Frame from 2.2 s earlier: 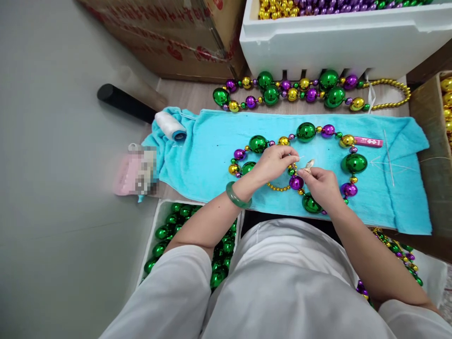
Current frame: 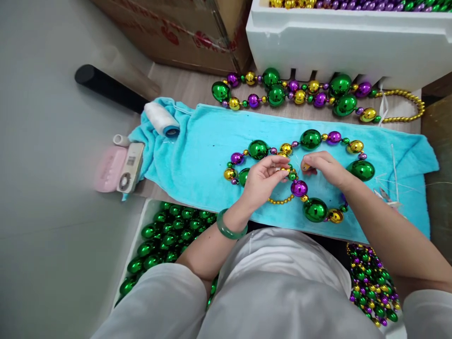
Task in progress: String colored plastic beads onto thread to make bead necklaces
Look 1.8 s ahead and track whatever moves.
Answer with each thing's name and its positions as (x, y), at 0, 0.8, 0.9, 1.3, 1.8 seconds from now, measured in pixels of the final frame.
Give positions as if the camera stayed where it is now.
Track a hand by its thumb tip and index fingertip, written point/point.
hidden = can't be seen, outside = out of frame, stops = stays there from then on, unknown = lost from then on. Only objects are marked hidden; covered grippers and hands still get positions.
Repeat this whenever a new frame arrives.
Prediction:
pink lighter: (308, 169) (299, 167) stops
right hand: (302, 159)/(307, 173) (292, 162)/(305, 172) stops

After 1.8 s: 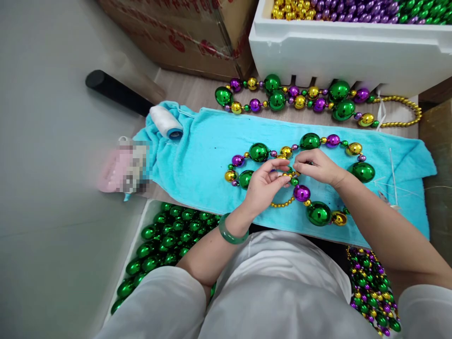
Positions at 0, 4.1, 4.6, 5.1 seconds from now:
pink lighter: (299, 169) (394, 175) stops
left hand: (292, 179)/(289, 163) (367, 274)/(360, 277) (287, 194)/(298, 188) (282, 178)/(282, 179)

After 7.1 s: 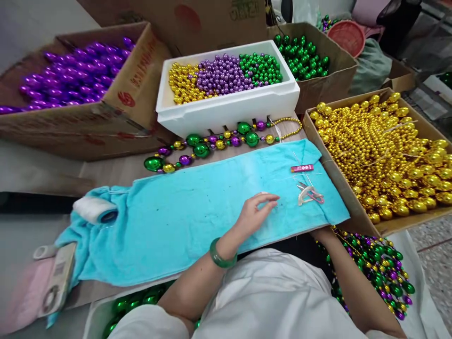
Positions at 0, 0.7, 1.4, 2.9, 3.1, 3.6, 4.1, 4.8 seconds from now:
long beading needle: (305, 174) (305, 174) (305, 174) (314, 180) (326, 172) (274, 179) (259, 184) (241, 210)
length of white thread: (314, 173) (316, 167) (309, 177) (305, 178) (313, 183) (272, 178) (255, 184) (233, 195)
left hand: (276, 203)/(279, 201) (284, 180)/(285, 179) (283, 171)/(285, 173) (287, 175)/(287, 174) (292, 186)/(293, 188) (265, 163)/(270, 164) (249, 187)/(255, 187) (228, 202)/(232, 192)
right hand: (307, 226)/(303, 222) (322, 167)/(319, 168) (324, 186)/(322, 189) (320, 176)/(317, 178) (328, 178)/(326, 181) (275, 183)/(271, 187) (252, 184)/(250, 180) (217, 197)/(228, 197)

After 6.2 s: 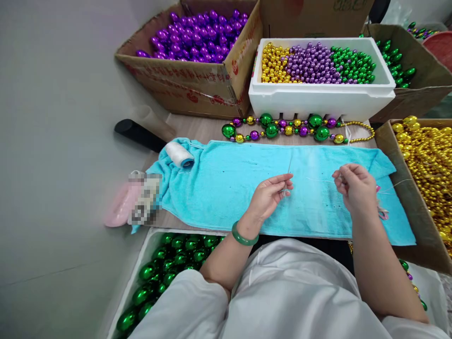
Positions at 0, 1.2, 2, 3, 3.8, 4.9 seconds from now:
long beading needle: (288, 174) (305, 189) (309, 193) (309, 193) (294, 186) (303, 195)
length of white thread: (331, 177) (321, 194) (318, 190) (317, 190) (365, 250) (314, 184)
left hand: (287, 185)/(292, 177) (305, 196)/(311, 192) (307, 199)/(312, 198) (307, 200)/(312, 199) (299, 189)/(301, 185) (308, 197)/(311, 195)
right hand: (341, 167)/(344, 171) (319, 191)/(322, 198) (317, 192)/(321, 200) (316, 195)/(320, 198) unknown

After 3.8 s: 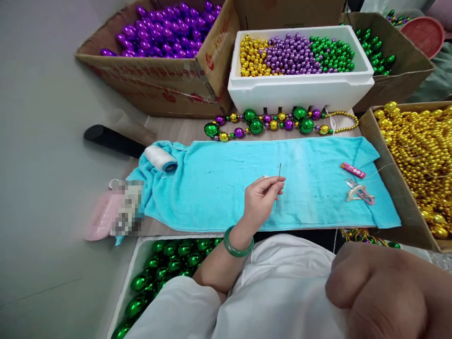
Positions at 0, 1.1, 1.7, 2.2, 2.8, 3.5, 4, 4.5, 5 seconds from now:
long beading needle: (278, 181) (288, 189) (289, 189) (290, 189) (292, 187) (293, 180) (273, 171) (281, 163) (288, 167)
length of white thread: (335, 237) (296, 177) (295, 177) (297, 176) (298, 176) (305, 192) (371, 176) (361, 176) (314, 176)
left hand: (283, 183)/(285, 180) (293, 190)/(296, 188) (293, 191)/(297, 189) (294, 190)/(298, 189) (296, 191)/(299, 188) (288, 188)/(292, 181) (270, 177)/(272, 178) (279, 168)/(290, 161) (310, 174)/(307, 175)

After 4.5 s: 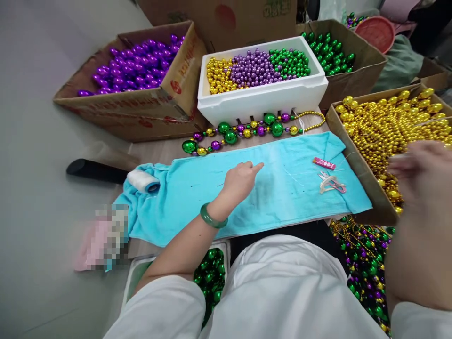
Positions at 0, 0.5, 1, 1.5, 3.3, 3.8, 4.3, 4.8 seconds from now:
long beading needle: (253, 169) (260, 172) (283, 174) (280, 177) (280, 181) (280, 181) hidden hidden
length of white thread: (325, 169) (288, 176) (303, 178) (302, 179) (301, 176) (301, 176) hidden hidden
handful of large gold beads: hidden hidden hidden hidden outside (317, 167) (236, 156) (237, 169)
left hand: (249, 174)/(261, 166) (280, 175)/(280, 176) (294, 179)/(293, 179) (297, 179)/(294, 179) (393, 193)/(391, 194) unknown
right hand: (400, 145)/(392, 148) (296, 174)/(292, 170) (393, 190)/(396, 177) (380, 190)/(375, 181) (448, 165)/(430, 162) unknown

